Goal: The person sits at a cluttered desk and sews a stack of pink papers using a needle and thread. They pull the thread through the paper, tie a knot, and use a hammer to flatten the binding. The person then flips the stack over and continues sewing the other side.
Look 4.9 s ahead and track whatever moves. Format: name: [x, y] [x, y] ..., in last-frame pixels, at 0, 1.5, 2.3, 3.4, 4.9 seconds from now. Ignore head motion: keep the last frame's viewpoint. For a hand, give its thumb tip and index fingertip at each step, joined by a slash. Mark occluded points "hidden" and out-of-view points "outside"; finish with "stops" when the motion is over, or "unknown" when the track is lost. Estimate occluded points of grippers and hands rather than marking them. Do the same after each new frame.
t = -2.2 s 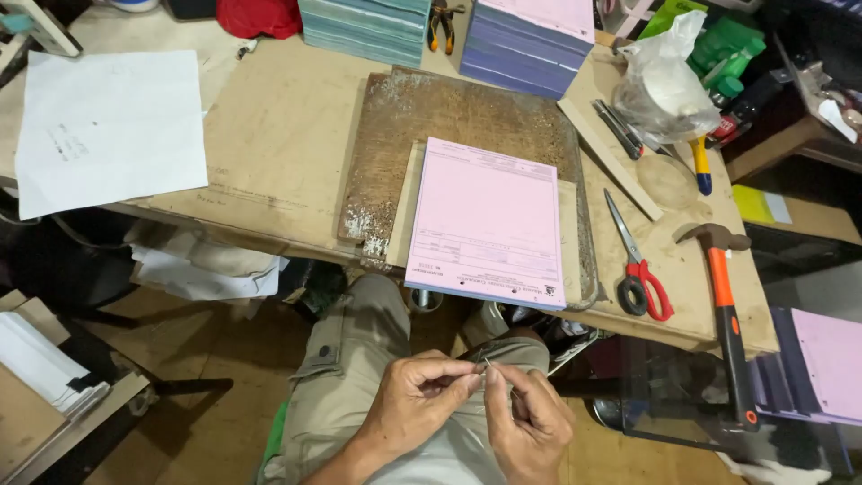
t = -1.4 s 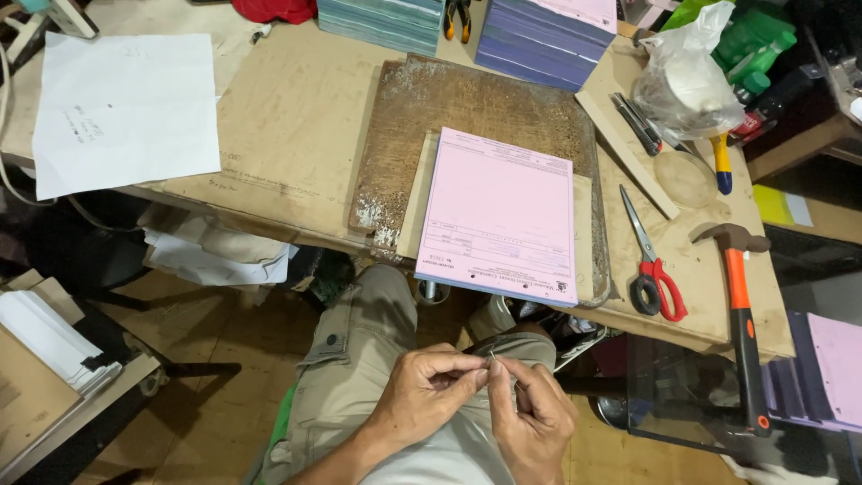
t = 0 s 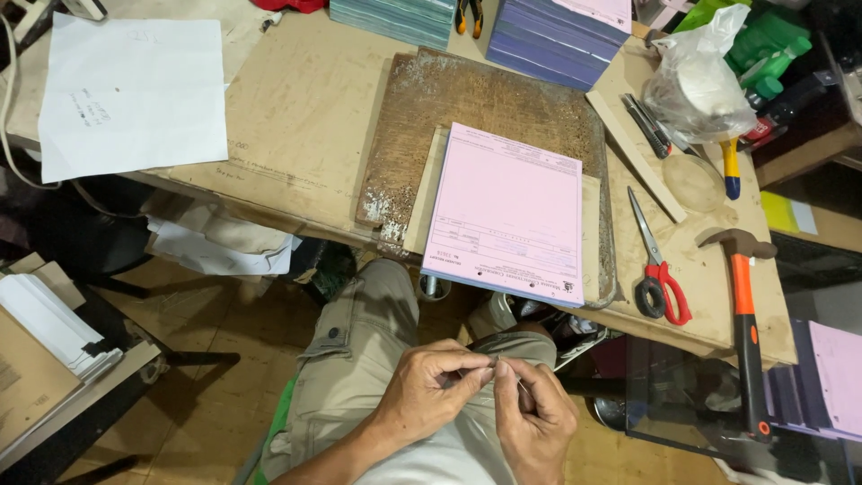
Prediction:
needle with white thread: [496, 361] [496, 360] [529, 346] [524, 275] [504, 277]
left hand: [491, 374]/[496, 361] [484, 376]/[492, 360] [500, 363]/[511, 330] [476, 300]/[493, 270] [476, 279]/[491, 266]
right hand: [500, 368]/[502, 359] [506, 366]/[498, 359] [557, 348]/[543, 348] [528, 275]/[527, 265] [510, 269]/[506, 270]

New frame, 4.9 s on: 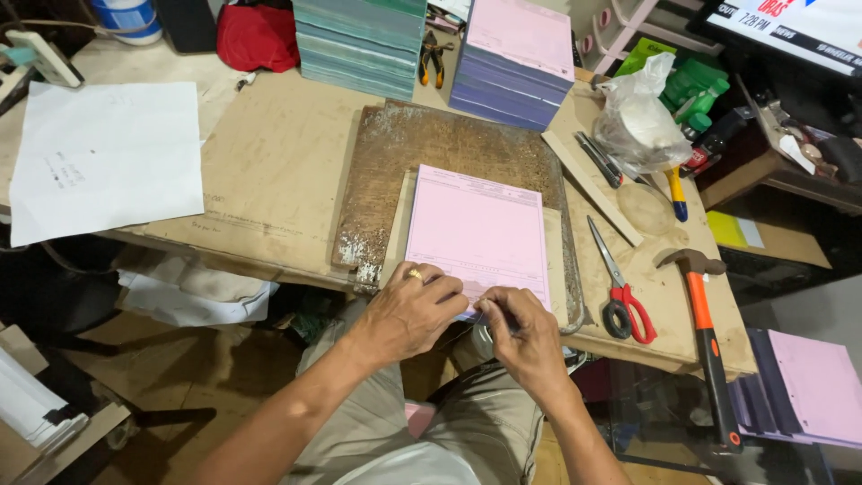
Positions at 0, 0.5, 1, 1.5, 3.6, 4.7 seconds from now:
needle with white thread: [475, 311] [473, 316] [479, 283] [483, 281] [586, 443] [455, 303]
left hand: [450, 314]/[463, 301] [438, 301]/[466, 308] [438, 362]/[438, 358] [461, 337]/[462, 325] [400, 298]/[422, 287] [450, 290]/[447, 259]
right hand: [480, 303]/[476, 305] [483, 313]/[480, 313] [510, 327]/[503, 298] [513, 325]/[502, 294] [596, 444]/[590, 437] [451, 329]/[444, 311]

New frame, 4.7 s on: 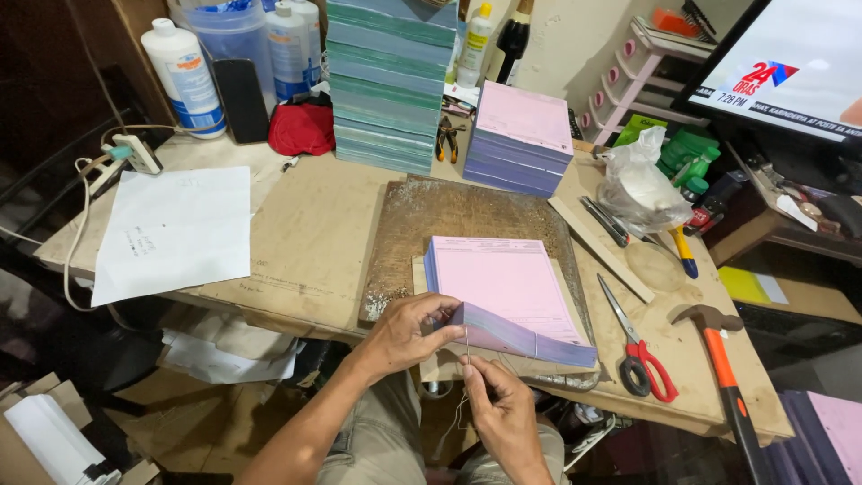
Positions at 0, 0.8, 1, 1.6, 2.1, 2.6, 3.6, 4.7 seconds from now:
left hand: [463, 335]/[460, 307] [465, 344]/[469, 317] [463, 346]/[468, 321] [453, 348]/[470, 317] [459, 328]/[467, 317] [461, 331]/[466, 320] [461, 333]/[466, 318] [458, 338]/[470, 325]
right hand: [465, 371]/[459, 356] [466, 373]/[454, 366] [461, 375]/[451, 365] [466, 372]/[455, 368] [467, 371]/[455, 367] [464, 371]/[452, 368] [468, 370]/[455, 365] [458, 392]/[466, 358]

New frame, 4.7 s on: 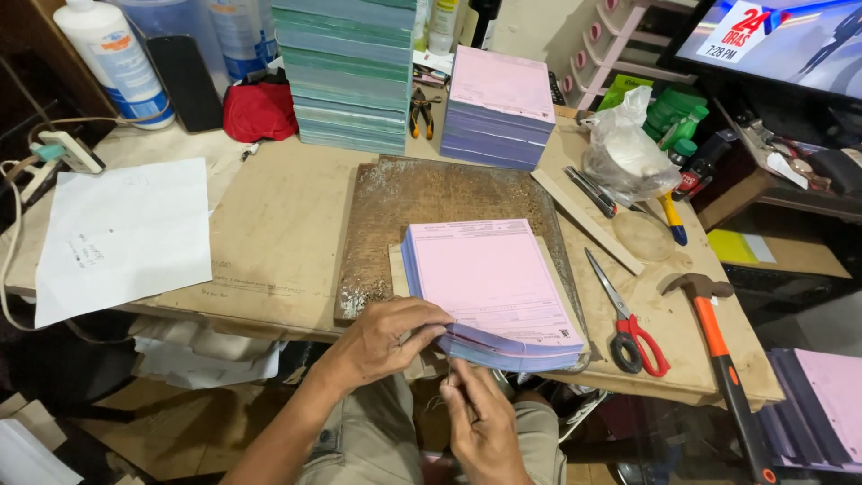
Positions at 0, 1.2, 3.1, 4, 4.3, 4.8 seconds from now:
needle with white thread: [450, 362] [425, 347] hidden [618, 327] [604, 327] [604, 344]
left hand: [440, 336]/[452, 321] [413, 381]/[430, 344] [430, 368]/[423, 353] [512, 376]/[517, 334] [479, 375]/[482, 339] [552, 374]/[555, 354]
right hand: [443, 393]/[450, 356] [423, 363]/[422, 335] [815, 208]/[826, 155] [607, 339]/[610, 306] [606, 331]/[605, 312] [606, 335]/[598, 332]

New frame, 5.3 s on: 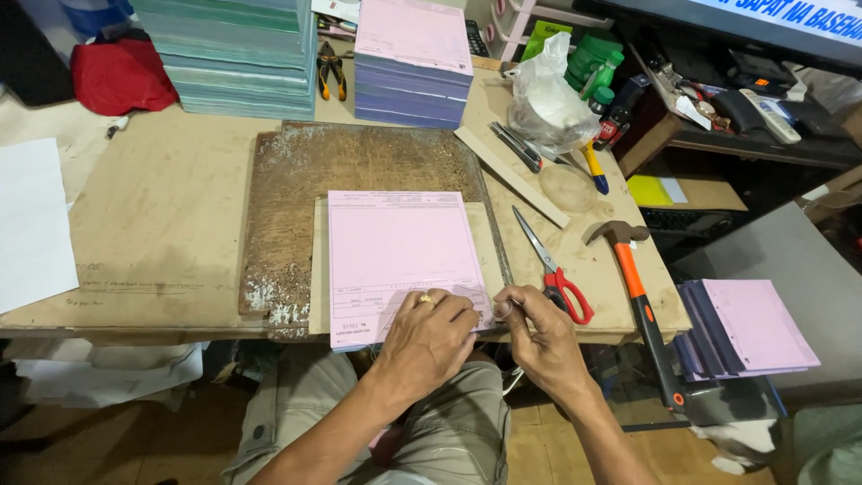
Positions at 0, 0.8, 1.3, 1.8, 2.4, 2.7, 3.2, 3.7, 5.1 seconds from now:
stack of pink forms: [403, 261] [402, 262] [402, 263] [402, 262] [399, 263] [399, 263] [399, 263] [399, 263] [390, 236]
needle with white thread: [501, 311] [493, 313] [489, 335] [487, 340] [487, 429] [500, 390] [579, 390] [561, 376] [408, 319]
left hand: [472, 334]/[475, 319] [465, 330]/[473, 322] [456, 337]/[467, 328] [461, 337]/[465, 330] [419, 402]/[419, 401] [364, 379]/[350, 352] [391, 402]/[391, 419] [382, 292]/[416, 302] [385, 315]/[400, 273]
right hand: [503, 306]/[497, 307] [490, 309]/[482, 299] [493, 346]/[489, 310] [476, 348]/[468, 339] [506, 434]/[497, 424] [510, 391]/[506, 387] [575, 404]/[564, 395] [557, 398]/[547, 384] [412, 347]/[407, 324]

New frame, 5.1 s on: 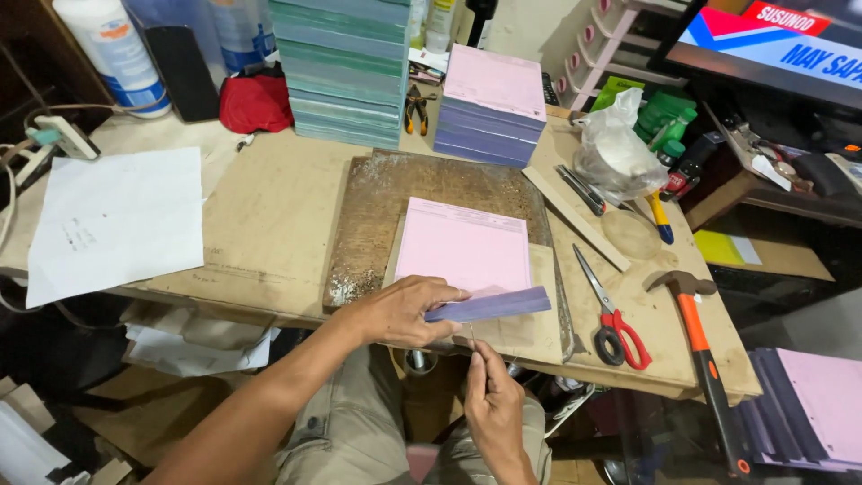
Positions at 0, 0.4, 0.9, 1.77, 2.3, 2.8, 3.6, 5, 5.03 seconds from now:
stack of pink forms: [467, 257] [466, 254] [465, 254] [465, 267] [467, 278] [468, 279] [468, 280] [476, 261] [476, 261]
needle with white thread: [473, 335] [472, 334] [471, 333] [466, 347] [465, 364] [464, 363] [468, 345] [485, 310] [485, 310]
left hand: [457, 326]/[471, 292] [450, 324]/[480, 292] [451, 326]/[478, 291] [455, 345]/[490, 315] [450, 351]/[454, 344] [452, 348]/[456, 350] [450, 353]/[455, 352] [463, 316]/[465, 332] [463, 316]/[465, 332]
right hand: [475, 362]/[471, 341] [471, 361]/[466, 340] [471, 361]/[464, 340] [469, 352]/[454, 355] [465, 377]/[461, 364] [464, 380]/[459, 365] [466, 371]/[458, 367] [529, 350]/[531, 341] [529, 352]/[531, 342]

